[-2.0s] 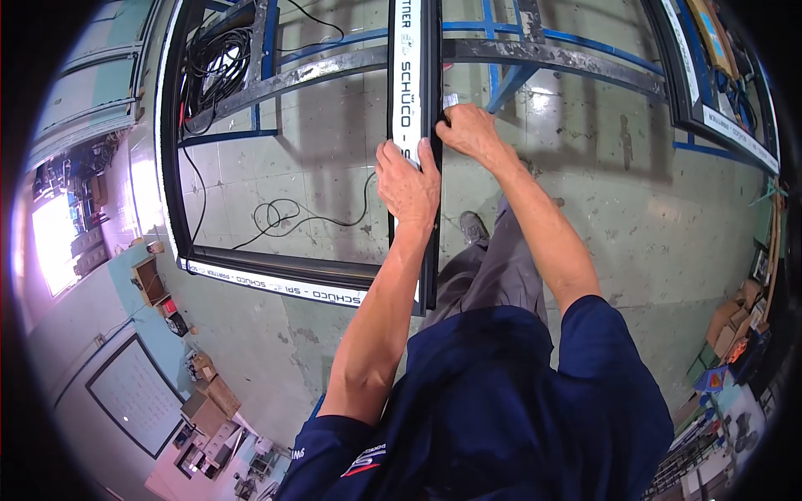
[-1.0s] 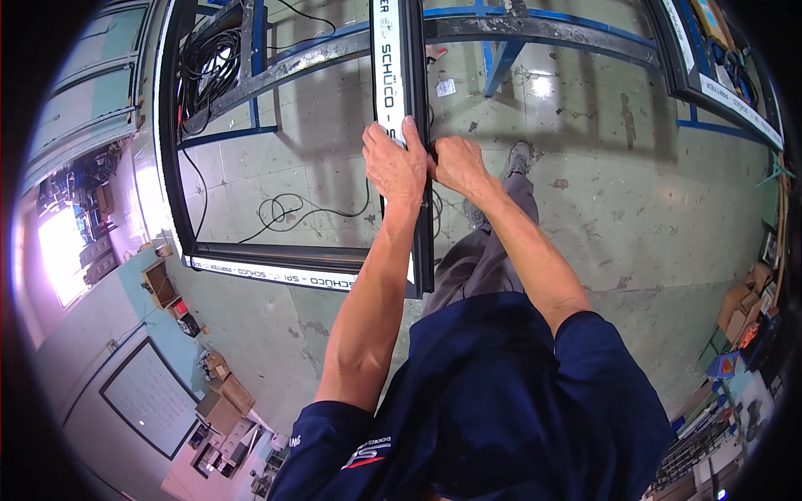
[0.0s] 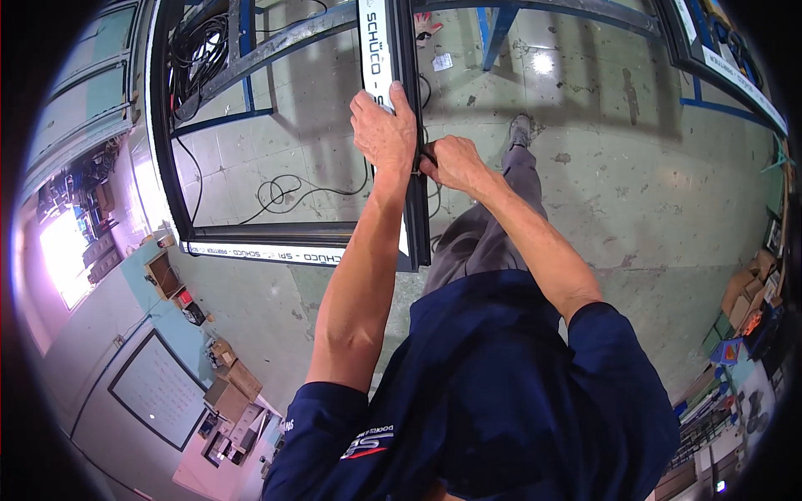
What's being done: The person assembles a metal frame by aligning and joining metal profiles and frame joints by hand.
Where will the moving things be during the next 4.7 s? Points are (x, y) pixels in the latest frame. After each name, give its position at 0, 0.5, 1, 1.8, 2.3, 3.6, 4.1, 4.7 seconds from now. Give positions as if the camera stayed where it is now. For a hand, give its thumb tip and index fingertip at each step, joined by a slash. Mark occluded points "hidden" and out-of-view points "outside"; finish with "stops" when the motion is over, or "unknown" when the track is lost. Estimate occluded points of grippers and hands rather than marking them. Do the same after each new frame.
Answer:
right hand: (423, 164)/(435, 163) (419, 196)/(426, 204) (419, 186)/(424, 186) (407, 16)/(420, 25) outside outside outside outside

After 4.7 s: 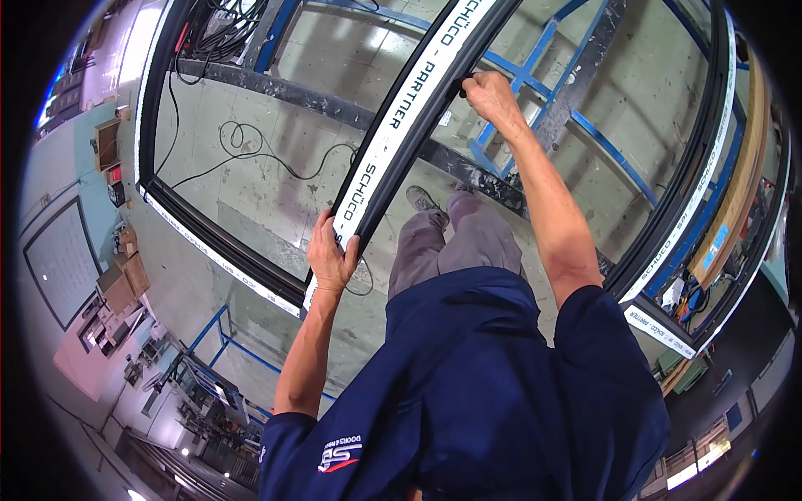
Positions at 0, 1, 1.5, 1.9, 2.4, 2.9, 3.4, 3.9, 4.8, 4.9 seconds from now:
left hand: (356, 235)/(333, 215) (357, 236)/(335, 217) (358, 231)/(333, 205) outside outside outside outside outside outside outside
right hand: (466, 86)/(468, 94) (486, 37)/(486, 58) (515, 19)/(506, 20) outside/(507, 4) outside outside (506, 20)/(483, 26) outside unknown

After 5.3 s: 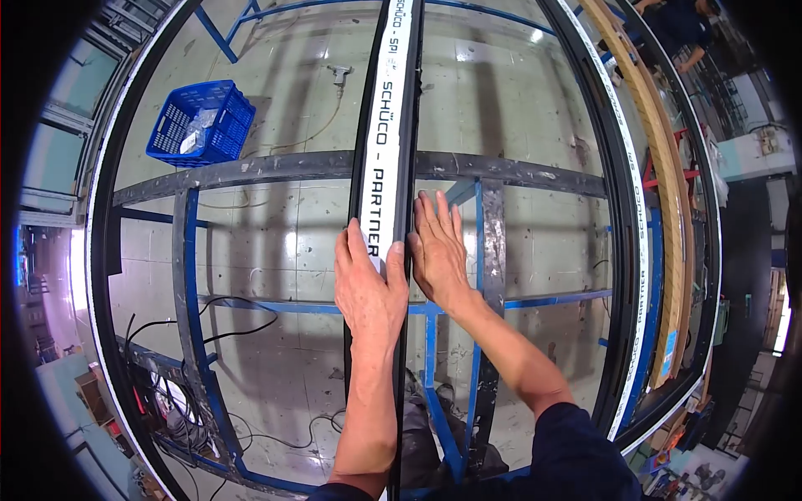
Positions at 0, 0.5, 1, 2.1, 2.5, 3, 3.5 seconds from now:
left hand: (393, 246)/(350, 223) (394, 249)/(351, 225) (394, 247)/(351, 224) (402, 262)/(350, 236) stops
right hand: (414, 228)/(423, 194) (414, 143)/(420, 118) (418, 67)/(424, 56) (420, 46)/(405, 59) (421, 33)/(409, 39) (422, 28)/(414, 35) (421, 43)/(410, 59)

